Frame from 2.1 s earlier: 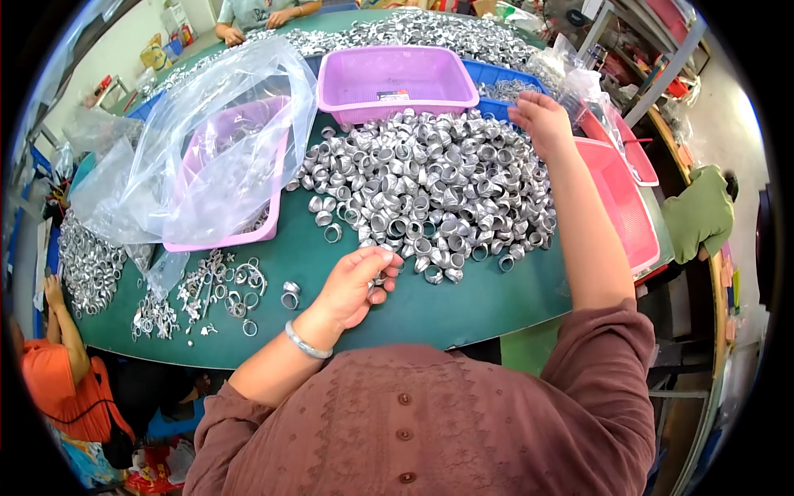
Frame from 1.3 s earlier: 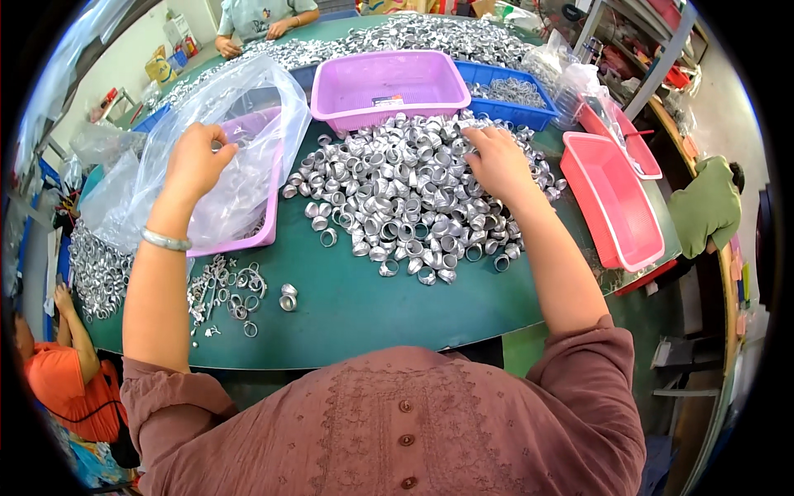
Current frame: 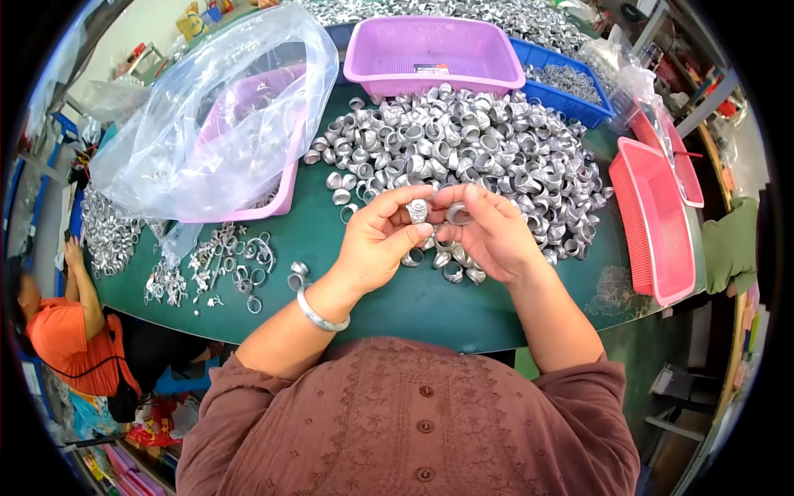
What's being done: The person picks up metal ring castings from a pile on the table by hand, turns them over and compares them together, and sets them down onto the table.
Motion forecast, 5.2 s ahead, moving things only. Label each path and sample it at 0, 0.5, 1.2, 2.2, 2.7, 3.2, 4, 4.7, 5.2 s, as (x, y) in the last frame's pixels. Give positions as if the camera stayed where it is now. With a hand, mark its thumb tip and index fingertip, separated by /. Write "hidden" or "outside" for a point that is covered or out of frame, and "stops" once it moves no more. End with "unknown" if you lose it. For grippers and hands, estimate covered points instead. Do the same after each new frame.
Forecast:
left hand: (426, 230)/(428, 188) (422, 232)/(421, 197) (423, 236)/(418, 204) (404, 203)/(430, 200) (382, 190)/(429, 205) (400, 205)/(419, 190) (420, 225)/(422, 197) (426, 242)/(421, 189) (425, 241)/(424, 208)
right hand: (462, 201)/(444, 195) (447, 224)/(439, 193) (441, 237)/(447, 183) (563, 43)/(560, 50) (494, 160)/(493, 139) (461, 201)/(463, 193) (441, 231)/(436, 191) (449, 235)/(444, 222) (454, 229)/(447, 220)

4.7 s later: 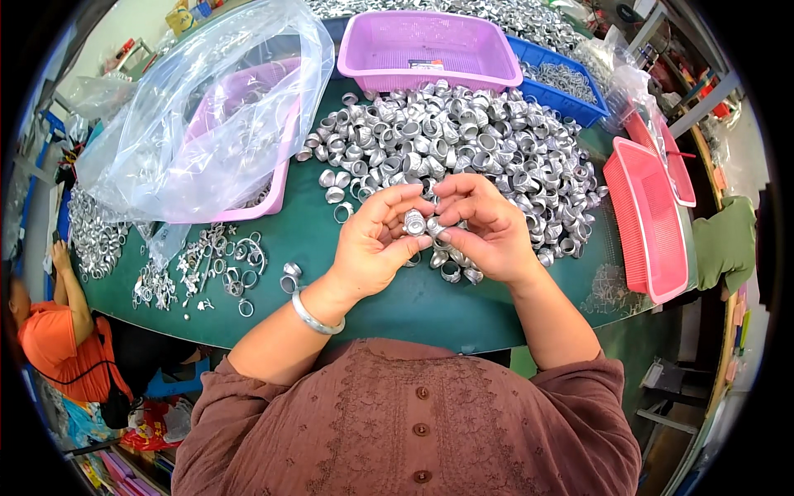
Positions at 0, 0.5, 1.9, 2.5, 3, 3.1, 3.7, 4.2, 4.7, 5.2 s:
silver signet ring casting: (414, 223) (415, 225) (411, 207) (407, 204) (406, 204) (406, 204) (407, 205) (410, 208) stops
silver signet ring casting: (435, 227) (439, 227) (447, 207) stops
left hand: (424, 242)/(419, 187) (422, 241)/(422, 207) (393, 206)/(418, 185) (390, 201)/(417, 185) (389, 200)/(416, 186) (389, 201)/(416, 185) (390, 201)/(416, 186) (396, 207)/(419, 186) stops
right hand: (447, 235)/(443, 221) (452, 228)/(445, 220) (462, 207)/(443, 184) (457, 207)/(454, 192) (453, 212)/(454, 191) (450, 216)/(453, 191) (445, 223)/(455, 192) (442, 224)/(454, 193) (446, 222)/(455, 193) (448, 220)/(452, 193)

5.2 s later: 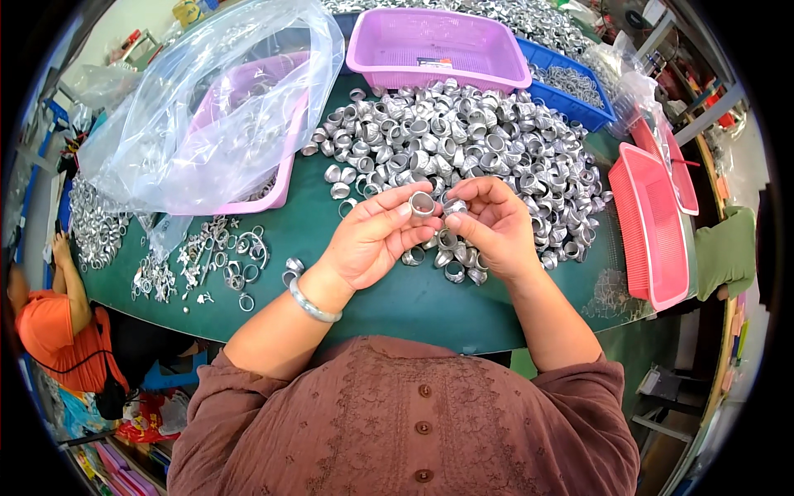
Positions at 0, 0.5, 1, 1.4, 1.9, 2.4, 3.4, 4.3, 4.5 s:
silver signet ring casting: (422, 205) (425, 209) (425, 213) (421, 214) (408, 224) (409, 226) (524, 100) hidden hidden
silver signet ring casting: (454, 208) (449, 222) (438, 232) (430, 240) hidden hidden hidden (424, 212) (425, 214)
left hand: (407, 205)/(428, 186) (408, 207)/(428, 192) (410, 208)/(429, 197) (407, 201)/(431, 198) (400, 198)/(438, 199) (405, 198)/(440, 205) (402, 198)/(434, 212) (425, 224)/(424, 180) (427, 229)/(426, 187)
right hand: (455, 220)/(460, 193) (458, 229)/(437, 208) (453, 237)/(433, 220) (448, 242)/(438, 236) (446, 232)/(446, 228) (426, 239)/(416, 226) (537, 76)/(514, 80) (447, 212)/(424, 186) (443, 218)/(430, 191)

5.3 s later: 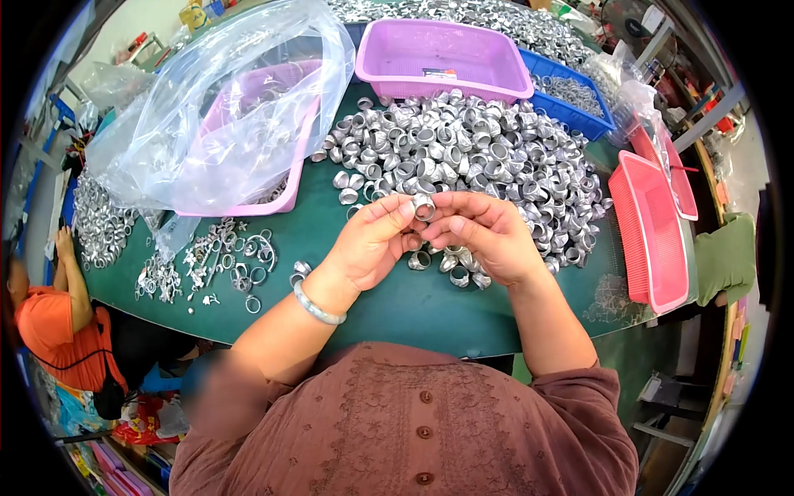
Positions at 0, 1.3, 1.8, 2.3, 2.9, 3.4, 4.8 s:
left hand: (406, 203)/(421, 205) (337, 138)/(329, 125) (442, 221)/(444, 197) (430, 226)/(424, 198) (430, 222)/(429, 197) (425, 222)/(425, 191) (423, 226)/(422, 192)
right hand: (453, 218)/(433, 201) (481, 198)/(481, 174) (446, 230)/(442, 196) (453, 224)/(452, 199) (467, 203)/(455, 201) (467, 210)/(454, 201) (461, 218)/(453, 196)

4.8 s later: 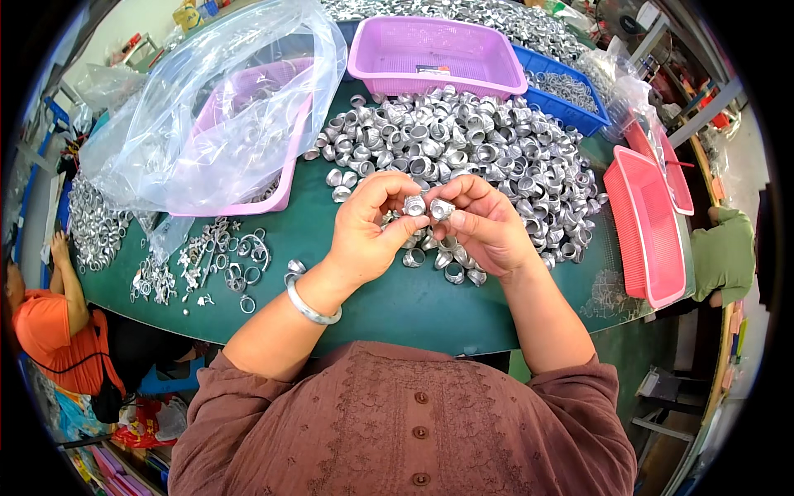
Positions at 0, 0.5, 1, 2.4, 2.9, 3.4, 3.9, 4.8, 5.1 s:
silver signet ring casting: (414, 206) (414, 204) (408, 195) (410, 192) (407, 192) (408, 194) (362, 141) hidden hidden
left hand: (418, 222)/(416, 188) (422, 220)/(415, 188) (419, 209)/(415, 184) (402, 193)/(415, 175) (391, 182)/(420, 182) (391, 183)/(421, 188) (353, 140)/(364, 121) (422, 149)/(424, 140) (425, 162)/(435, 167)
right hand: (455, 214)/(447, 192) (454, 215)/(447, 188) (449, 218)/(450, 182) (444, 219)/(447, 189) (440, 219)/(446, 183) (440, 222)/(443, 187) (482, 180)/(487, 163) (474, 178)/(476, 167) (472, 189)/(473, 175)

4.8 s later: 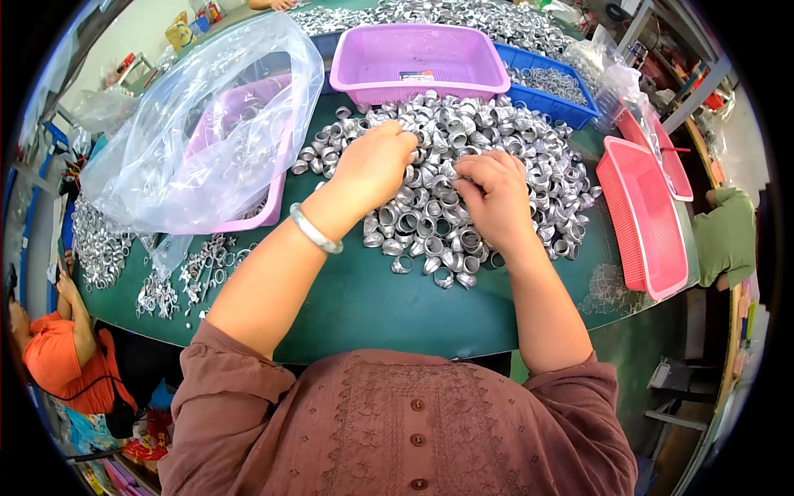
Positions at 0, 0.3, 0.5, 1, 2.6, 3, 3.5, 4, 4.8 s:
silver signet ring casting: hidden (420, 177) (414, 192) (402, 201) (398, 214) stops
silver signet ring casting: hidden (451, 176) (443, 189) (428, 209) (421, 214) (425, 210) (431, 207) stops
left hand: (407, 157)/(409, 147) (405, 170)/(416, 174) (396, 187)/(409, 189) (382, 196)/(396, 193) (383, 200)/(406, 206) (392, 202)/(411, 196) (409, 227)/(406, 179) (410, 228)/(405, 176) (411, 233)/(393, 173)
right hand: (460, 182)/(460, 171) (456, 193)/(456, 179) (449, 209)/(451, 197) (434, 222)/(437, 188) (425, 230)/(418, 199) (427, 223)/(421, 194) (435, 222)/(444, 170) (433, 221)/(444, 173) (433, 222)/(434, 194)

